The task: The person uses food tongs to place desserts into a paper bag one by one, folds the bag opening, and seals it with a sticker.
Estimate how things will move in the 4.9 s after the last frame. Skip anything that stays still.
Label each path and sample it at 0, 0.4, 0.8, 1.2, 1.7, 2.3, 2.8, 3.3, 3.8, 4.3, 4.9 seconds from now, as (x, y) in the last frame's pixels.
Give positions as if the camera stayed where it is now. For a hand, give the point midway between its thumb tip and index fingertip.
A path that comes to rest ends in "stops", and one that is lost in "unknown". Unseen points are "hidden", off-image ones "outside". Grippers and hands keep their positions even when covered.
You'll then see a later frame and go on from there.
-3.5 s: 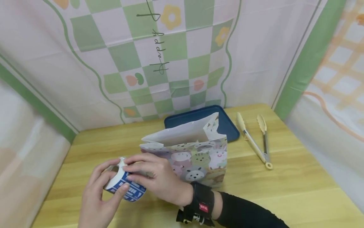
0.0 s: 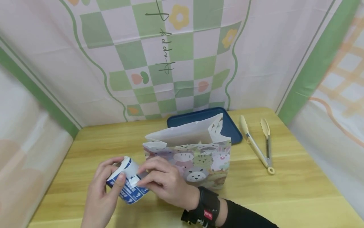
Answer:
roll of blue and white stickers: (126, 181) (119, 178) (108, 175) (94, 177) (89, 176) (86, 173) stops
blue rectangular sticker: (135, 181) (138, 185) (159, 176) (230, 139) (233, 106) (206, 116) (205, 129) (207, 126) (210, 123) (212, 128) (207, 127)
left hand: (132, 174) (124, 171) (111, 170) (97, 173) (92, 173) (147, 143) (160, 148) (157, 144) (157, 144) (158, 141) (165, 145)
right hand: (147, 185) (151, 189) (174, 173) (255, 133) (249, 119) (227, 136) (222, 140) unknown

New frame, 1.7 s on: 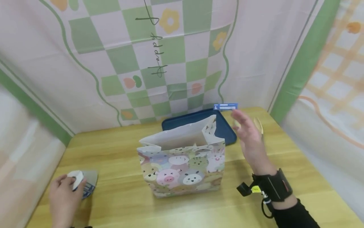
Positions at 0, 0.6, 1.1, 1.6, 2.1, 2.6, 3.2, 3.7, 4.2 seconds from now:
blue rectangular sticker: (226, 107) (200, 118) (199, 131) (202, 128) (204, 125) (206, 129) (201, 129) (198, 128) (201, 131)
left hand: (86, 181) (142, 147) (155, 152) (152, 147) (152, 148) (152, 145) (160, 148) (163, 150) (164, 151)
right hand: (242, 119) (221, 136) (216, 140) unknown

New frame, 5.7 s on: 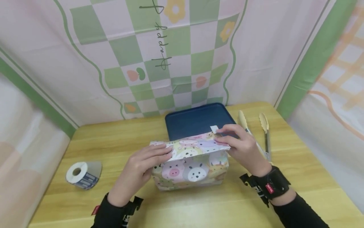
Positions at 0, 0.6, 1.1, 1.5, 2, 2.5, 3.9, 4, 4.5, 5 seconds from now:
blue rectangular sticker: (214, 129) (210, 121) (216, 119) (223, 129) (230, 124) (243, 128) (190, 163) (188, 162) (187, 162) (183, 158)
left hand: (168, 156) (167, 157) (168, 158) (170, 159) (181, 166) stops
right hand: (227, 138) (219, 142) (226, 135) (224, 139) (229, 140) (247, 132) (191, 153) (190, 153) stops

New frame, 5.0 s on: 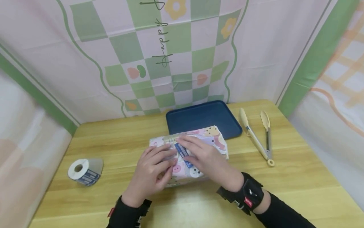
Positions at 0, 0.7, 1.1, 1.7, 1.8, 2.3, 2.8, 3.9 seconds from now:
blue rectangular sticker: (184, 155) (182, 154) (181, 153) (183, 153) (183, 153) (179, 156) (150, 164) (122, 139)
animal-print paper bag: (189, 157) (189, 157) (188, 157) (188, 157) (187, 157) (183, 159) (155, 167) (128, 144)
left hand: (182, 165) (182, 166) (182, 164) (168, 155) (165, 156) (159, 160) (133, 170) (108, 148)
right hand: (188, 150) (188, 154) (192, 164) (236, 143) (238, 142) (222, 155) (197, 162) (165, 139)

